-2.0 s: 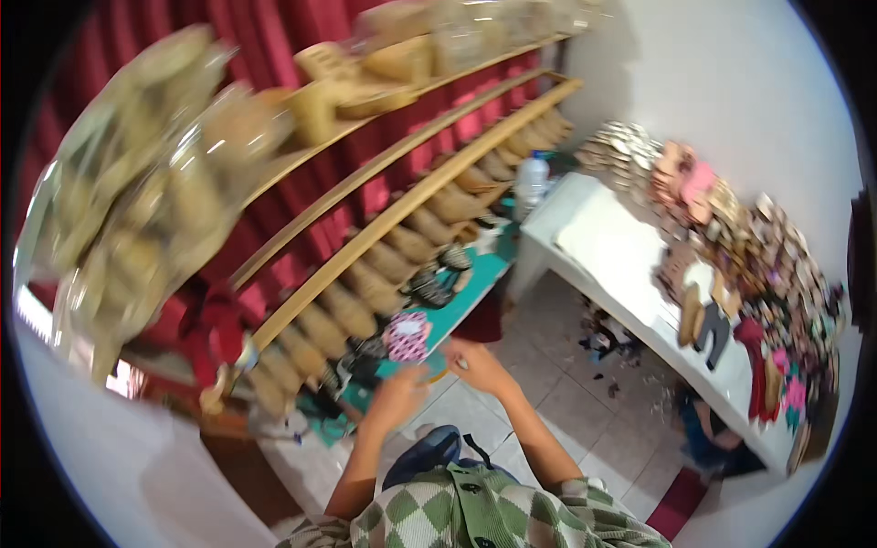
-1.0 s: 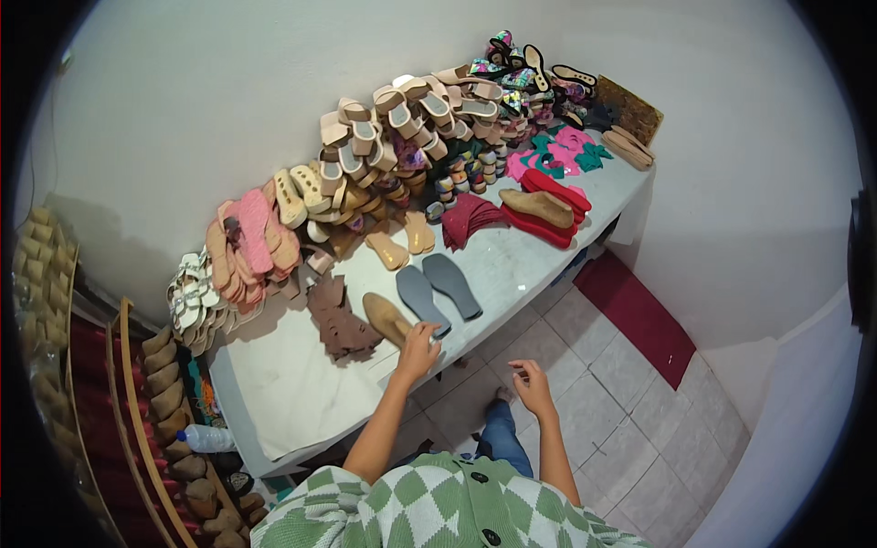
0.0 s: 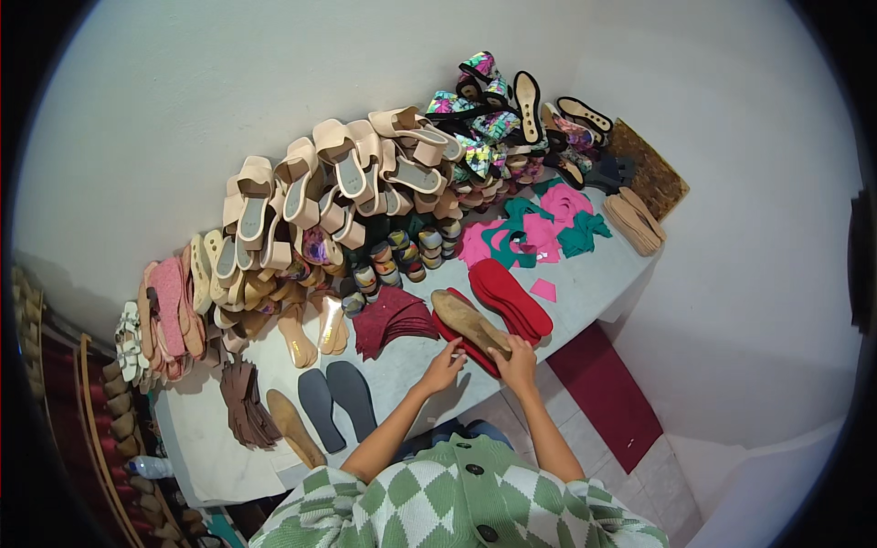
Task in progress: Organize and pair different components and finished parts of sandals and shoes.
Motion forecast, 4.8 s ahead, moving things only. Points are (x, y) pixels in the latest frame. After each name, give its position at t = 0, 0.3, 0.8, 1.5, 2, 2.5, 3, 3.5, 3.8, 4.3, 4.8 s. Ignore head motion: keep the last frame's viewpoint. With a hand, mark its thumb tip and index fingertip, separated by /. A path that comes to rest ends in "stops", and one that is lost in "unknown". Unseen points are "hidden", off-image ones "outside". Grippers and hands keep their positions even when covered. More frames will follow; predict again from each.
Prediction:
dark wooden shoe last: (470, 322) (481, 314) (498, 312) (499, 314) (497, 314) (496, 313) (517, 282) (515, 296) (534, 281) (519, 291) (516, 290)
red insole: (462, 342) (462, 342) (465, 334) (468, 331) (466, 332) (466, 327) (466, 328) (467, 328) (467, 328) (474, 320) (472, 284)
left hand: (465, 358)/(463, 343) (469, 351)/(463, 340) (480, 350)/(455, 353) (486, 344)/(477, 354) (488, 347)/(471, 357) (487, 369)/(492, 336) (480, 363)/(497, 340) (480, 356)/(493, 347) (478, 357)/(492, 348) (483, 346)/(497, 336) (482, 319)/(497, 305)
right hand: (493, 352)/(502, 335) (502, 341)/(513, 331) (521, 333)/(528, 325) (522, 335)/(525, 329) (520, 336)/(527, 328) (518, 334)/(524, 327) (537, 304)/(546, 296) (535, 320)/(543, 307) (554, 305)/(562, 296) (538, 313)/(546, 301) (540, 312)/(546, 298)

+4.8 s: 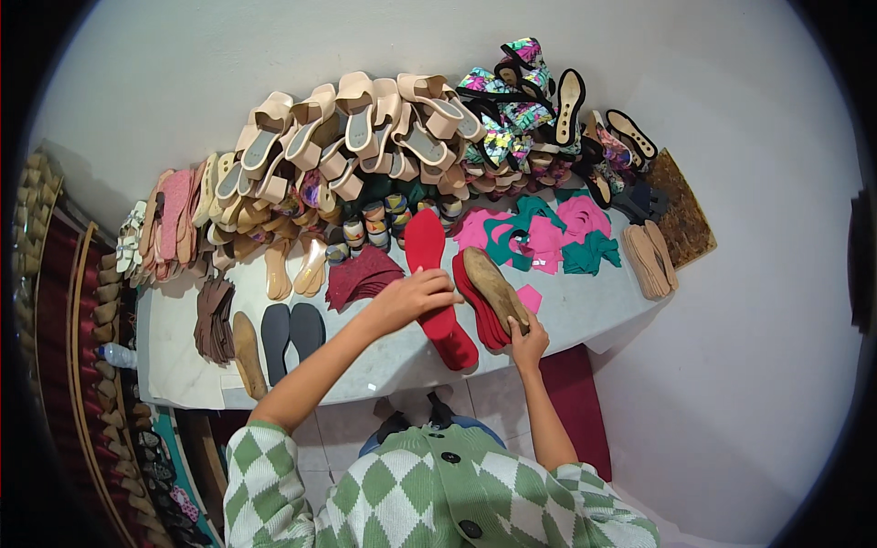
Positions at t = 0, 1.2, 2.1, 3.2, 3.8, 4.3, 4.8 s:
red insole: (429, 269) (426, 345) (415, 346) (237, 391) (194, 392) (205, 386) (202, 366)
left hand: (437, 308)/(457, 299) (417, 347)/(423, 338) (425, 346)/(425, 338) (356, 369)/(353, 357) (353, 380)/(347, 362) (262, 378)/(239, 373) (272, 382)/(254, 363)
right hand: (512, 320)/(524, 308) (494, 326)/(507, 302) (508, 318)/(523, 292) (385, 374)/(382, 358) (378, 379)/(370, 365) stops

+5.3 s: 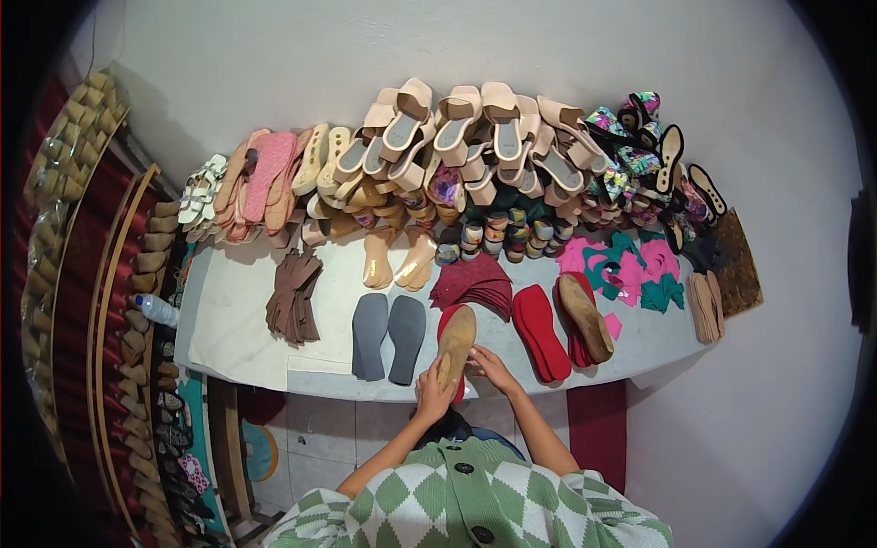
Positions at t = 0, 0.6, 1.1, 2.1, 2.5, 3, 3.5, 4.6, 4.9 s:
maroon sandal strap piece: (473, 279) (473, 279) (473, 279) (473, 279) (473, 279) (465, 282) (461, 333) stops
left hand: (455, 384)/(439, 358) (468, 398)/(447, 360) (465, 403)/(449, 363) (458, 392)/(445, 358) (439, 318)/(428, 306) (442, 288)/(432, 286) (431, 331)/(425, 328) (429, 339)/(432, 329) (433, 346)/(433, 333)
right hand: (473, 352)/(469, 344) (459, 360)/(468, 339) (456, 361)/(467, 341) (462, 358)/(471, 340) (498, 306)/(501, 294) (488, 272)/(499, 260) (486, 337)/(492, 329) (475, 338)/(485, 331) (474, 339)/(486, 331)

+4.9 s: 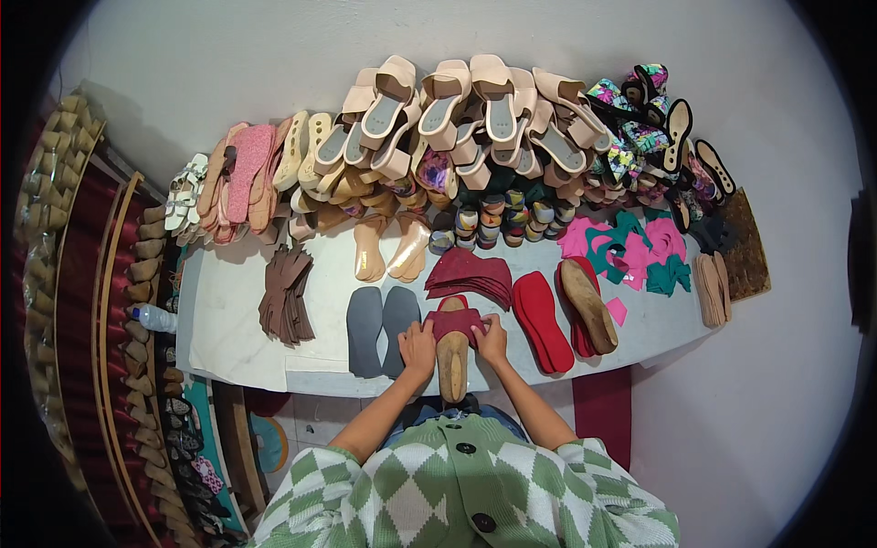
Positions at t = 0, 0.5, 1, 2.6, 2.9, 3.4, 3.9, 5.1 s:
left hand: (430, 337)/(430, 324) (432, 342)/(431, 326) (438, 319)/(437, 299) (437, 330)/(447, 303) (432, 327)/(441, 299) (438, 325)/(441, 291) (437, 330)/(441, 300) (433, 326)/(429, 319)
right hand: (473, 329)/(485, 320) (473, 329)/(488, 319) (474, 328)/(485, 323) (475, 331)/(475, 322) stops

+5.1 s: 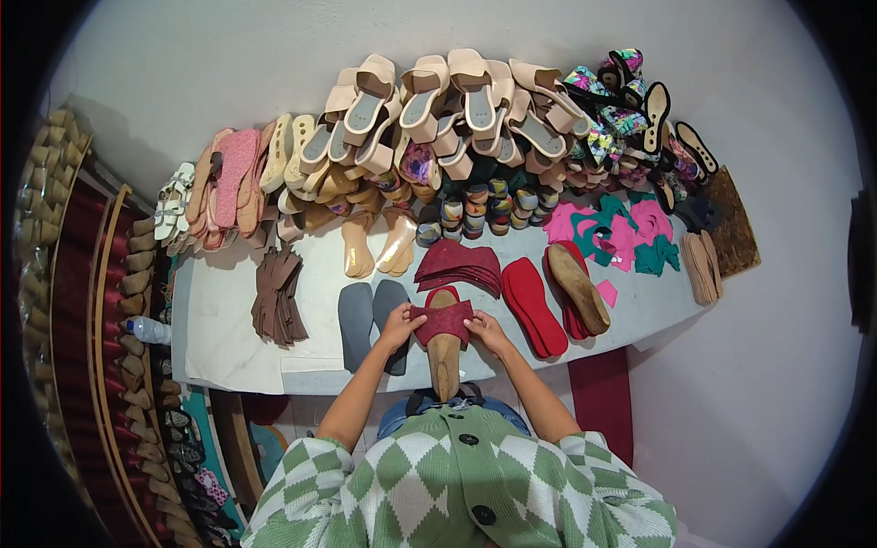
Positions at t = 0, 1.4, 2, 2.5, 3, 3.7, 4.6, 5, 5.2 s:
light wooden shoe last: (443, 347) (444, 347) (445, 344) (451, 297) hidden hidden (436, 376) (432, 365) (432, 365)
red insole: (447, 289) (437, 291) (451, 288) (455, 284) (449, 334) (450, 320) (461, 326) (446, 325) (438, 324)
maroon sandal strap piece: (441, 322) (442, 322) (445, 321) (451, 302) (470, 343) (471, 317) (467, 372) (465, 331) (468, 328)
left hand: (425, 318)/(421, 312) (420, 315)/(420, 310) (424, 311)/(425, 306) (428, 288)/(425, 281) (421, 343)/(419, 342) (426, 337)/(429, 331) (450, 334)/(447, 332) (428, 332)/(426, 328) (422, 333)/(419, 328)
right hand: (465, 322)/(461, 316) (464, 323)/(459, 316) (467, 321)/(463, 314) (476, 284)/(481, 277) (478, 340)/(477, 337) (477, 317)/(465, 312) (471, 320)/(471, 306) (475, 314)/(468, 311) (486, 305)/(479, 303)

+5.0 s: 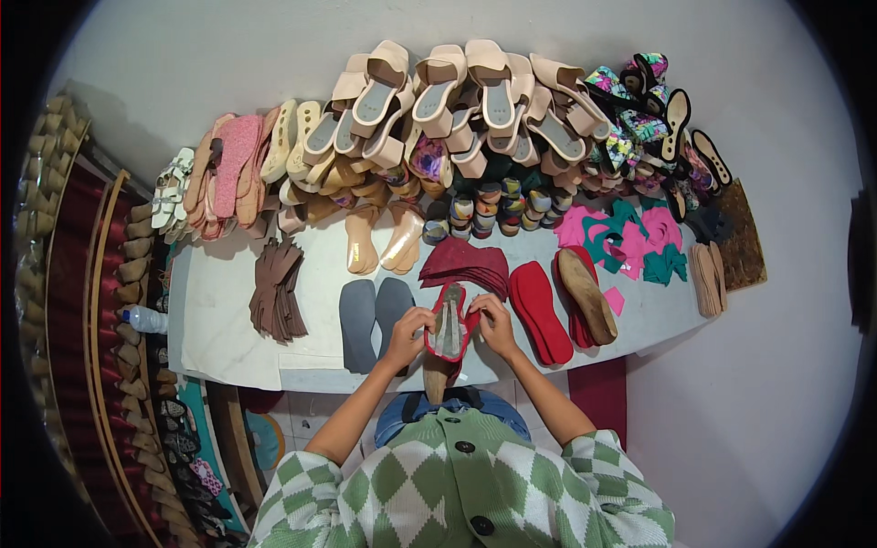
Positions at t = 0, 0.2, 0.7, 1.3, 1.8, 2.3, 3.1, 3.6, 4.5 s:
light wooden shoe last: (437, 374) (437, 374) (437, 374) (437, 374) (440, 360) (454, 313) (453, 305) (452, 308) (451, 313)
red insole: (449, 326) (442, 325) (441, 324) (432, 319) (423, 316) (419, 291) (449, 324) (451, 325) (442, 327)
maroon sandal strap piece: (469, 333) (471, 333) (487, 357) (503, 364) stops
left hand: (431, 333)/(429, 329) (424, 334)/(423, 330) (423, 330)/(421, 326) (414, 337)/(410, 337) (408, 328)/(399, 333) (411, 301)/(411, 301) (428, 306)/(423, 301) stops
right hand: (480, 316)/(473, 312) (492, 307)/(485, 304) (497, 306)/(492, 283) (473, 361)/(455, 336) (464, 365)/(442, 343) (471, 337)/(472, 293) (472, 325)/(472, 296) (468, 326)/(467, 295) (466, 346)/(466, 303)

